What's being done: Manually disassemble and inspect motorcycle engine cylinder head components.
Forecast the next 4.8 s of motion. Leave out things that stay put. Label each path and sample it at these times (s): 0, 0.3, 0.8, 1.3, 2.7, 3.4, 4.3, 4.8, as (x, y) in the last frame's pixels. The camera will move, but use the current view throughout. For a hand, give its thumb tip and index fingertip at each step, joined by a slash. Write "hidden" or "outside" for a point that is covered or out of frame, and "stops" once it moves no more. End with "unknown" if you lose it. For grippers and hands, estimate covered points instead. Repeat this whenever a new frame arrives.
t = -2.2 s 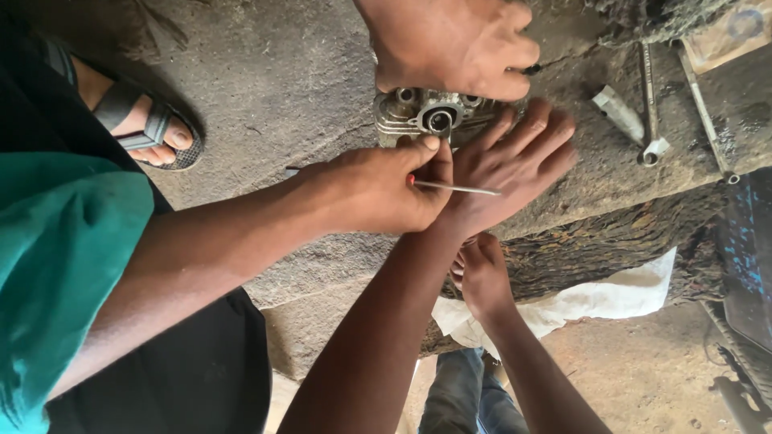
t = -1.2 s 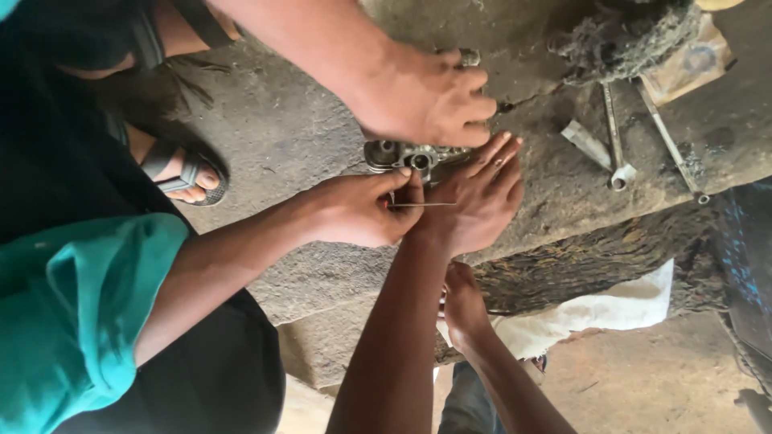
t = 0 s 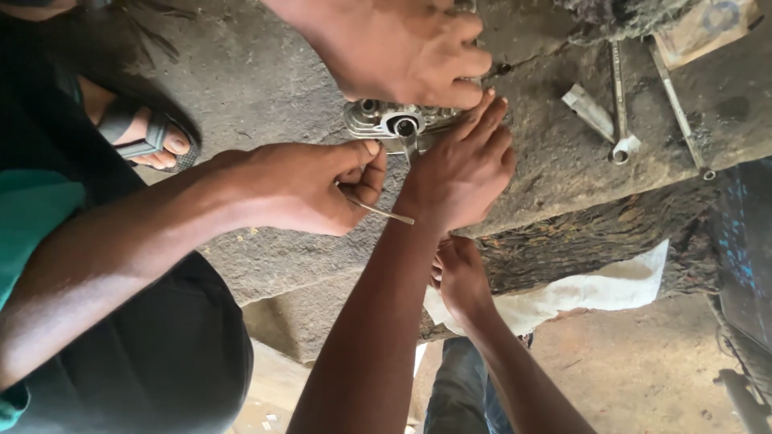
thin metal pick with red handle: (363, 205) (371, 201) (387, 205) (405, 181) (384, 163) (384, 166) (396, 189) (405, 202)
left hand: (490, 176)/(491, 147) (494, 173)/(497, 144) (508, 164)/(510, 142) (503, 160)/(510, 141) (356, 112)/(364, 116) (344, 117)/(357, 121) (357, 119)/(351, 135) (431, 168)/(434, 164)
right hand: (439, 231)/(442, 266) (437, 235)/(428, 258) (445, 237)/(434, 251) (438, 236)/(431, 256) (441, 227)/(424, 255) (440, 228)/(419, 244) (443, 236)/(424, 235) (446, 243)/(437, 238)

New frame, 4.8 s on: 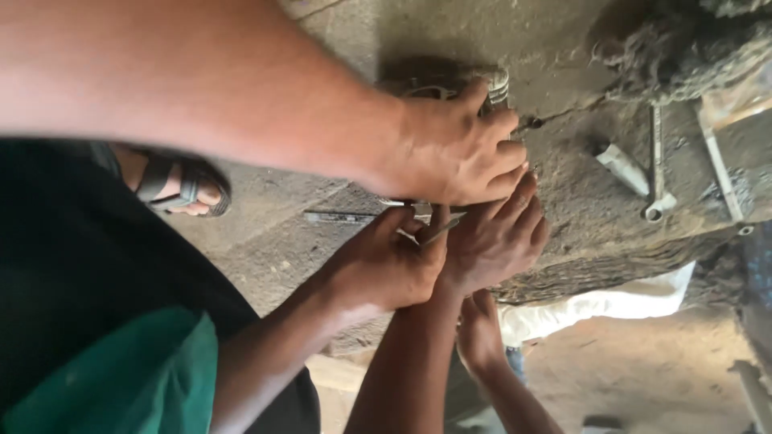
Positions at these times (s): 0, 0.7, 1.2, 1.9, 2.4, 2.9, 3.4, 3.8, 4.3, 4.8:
thin metal pick with red handle: (426, 240) (383, 198) (401, 204) (395, 204) (408, 210) (425, 232) (428, 220) (412, 216) (418, 215) (419, 218)
left hand: (453, 229)/(456, 227) (539, 225)/(540, 201) (538, 217)/(534, 205) (534, 213)/(526, 206) (397, 223)/(406, 220) (412, 212)/(430, 204) (408, 203)/(424, 203) (388, 208)/(391, 217) (392, 207)/(388, 217) (428, 136)/(485, 150)
right hand: (463, 282)/(454, 274) (457, 280)/(443, 280) (459, 276)/(438, 280) (468, 267)/(457, 288) (466, 265)/(459, 286) (469, 264)/(463, 282) (474, 266)/(467, 285) (474, 269)/(462, 285) (468, 282)/(463, 272) (474, 271)/(463, 287)

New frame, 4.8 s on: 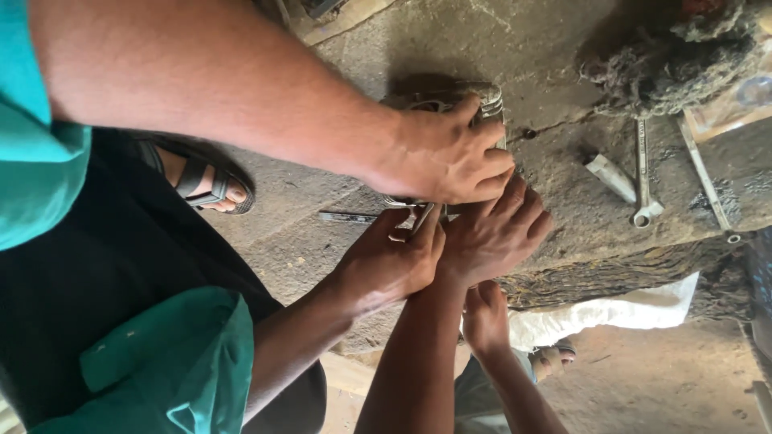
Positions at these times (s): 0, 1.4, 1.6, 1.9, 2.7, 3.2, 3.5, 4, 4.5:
thin metal pick with red handle: (420, 223) (424, 231) (416, 235) (424, 227) (413, 213) (427, 221) (425, 214) (380, 248) (395, 226)
left hand: (418, 151)/(468, 164) (424, 119)/(512, 145) (443, 127)/(535, 158) (461, 182)/(531, 203) (537, 232)/(535, 218) (533, 231)/(525, 214) (536, 241)/(530, 201) (539, 244)/(528, 205) (535, 246)/(524, 204)
right hand: (470, 273)/(461, 289) (470, 276)/(458, 273) (461, 283)/(453, 294) (458, 287)/(455, 290) (465, 282)/(453, 286) (464, 269)/(453, 288) (468, 266)/(455, 287) (468, 259)/(459, 278) (467, 258)/(461, 288)

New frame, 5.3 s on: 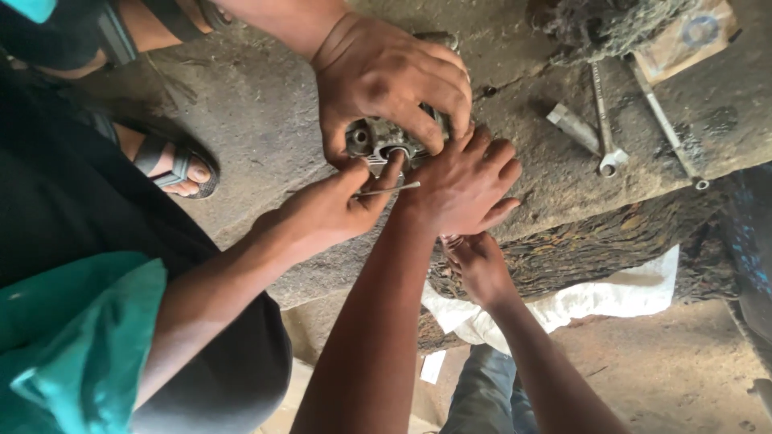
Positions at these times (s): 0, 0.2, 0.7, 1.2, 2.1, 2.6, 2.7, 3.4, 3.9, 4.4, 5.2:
thin metal pick with red handle: (372, 193) (376, 197) (384, 202) (384, 242) (388, 223) (358, 228) (360, 224) (368, 216) (368, 208) (369, 224) (380, 215)
left hand: (514, 203)/(498, 160) (511, 204)/(496, 162) (510, 202)/(493, 161) (512, 203)/(490, 159) (516, 206)/(493, 164) (516, 207)/(481, 160) (515, 208)/(480, 160) (507, 210)/(483, 156) (505, 205)/(499, 156) (501, 213)/(511, 174) (357, 190)/(360, 174)
right hand: (446, 229)/(446, 250) (445, 229)/(444, 247) (445, 228)/(445, 246) (444, 232)/(447, 249) (446, 235)/(445, 249) (446, 234)/(449, 259) (448, 235)/(451, 260) (446, 234)/(449, 257) (444, 239)/(440, 257) (440, 249)/(432, 263) (441, 258)/(423, 265)

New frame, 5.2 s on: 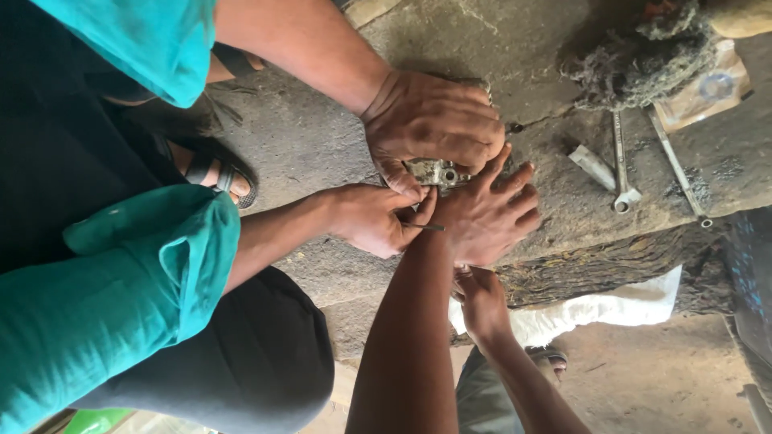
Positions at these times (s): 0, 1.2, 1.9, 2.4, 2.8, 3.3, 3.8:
left hand: (395, 202)/(400, 188) (459, 214)/(462, 185) (522, 236)/(521, 203) (519, 238)/(517, 206) (517, 237)/(510, 209) (520, 239)/(510, 209) (517, 235)/(502, 204)
right hand: (462, 269)/(444, 274) (458, 262)/(446, 274) (459, 261)/(450, 270) (457, 266)/(447, 263) (458, 262)/(447, 251) (458, 260)/(448, 255) (460, 264)/(459, 275)

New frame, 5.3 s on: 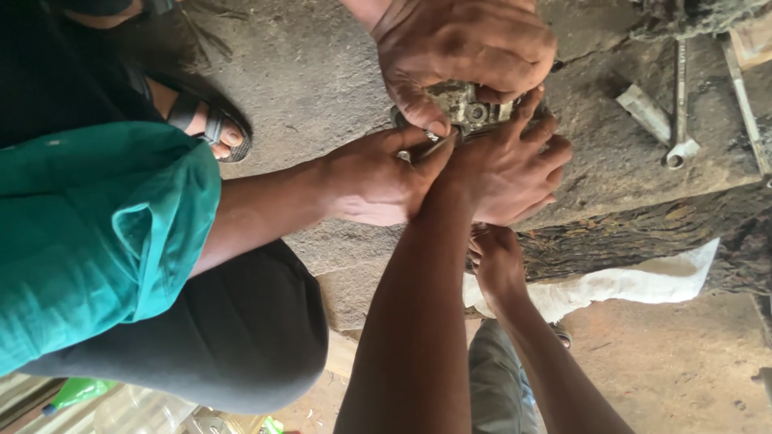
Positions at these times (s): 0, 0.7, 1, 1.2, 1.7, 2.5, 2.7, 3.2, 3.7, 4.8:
thin metal pick with red handle: (426, 152) (426, 152) (428, 152) (424, 154) (427, 145) (441, 133) (423, 157) (411, 155) (421, 153) (414, 163)
left hand: (417, 140)/(437, 130) (382, 150)/(387, 133) (393, 176)/(394, 158) (398, 187)/(397, 168) (507, 189)/(500, 161) (540, 200)/(513, 178) (541, 198)/(515, 179) (435, 207)/(425, 174) (401, 203)/(383, 172) (395, 182)/(434, 145)
right hand: (473, 221)/(467, 237) (472, 221)/(471, 240) (472, 218)/(467, 233) (472, 222)/(468, 235) (469, 222)/(469, 236) (464, 226)/(458, 228) (468, 229)/(459, 222) (469, 224)/(465, 232) stops

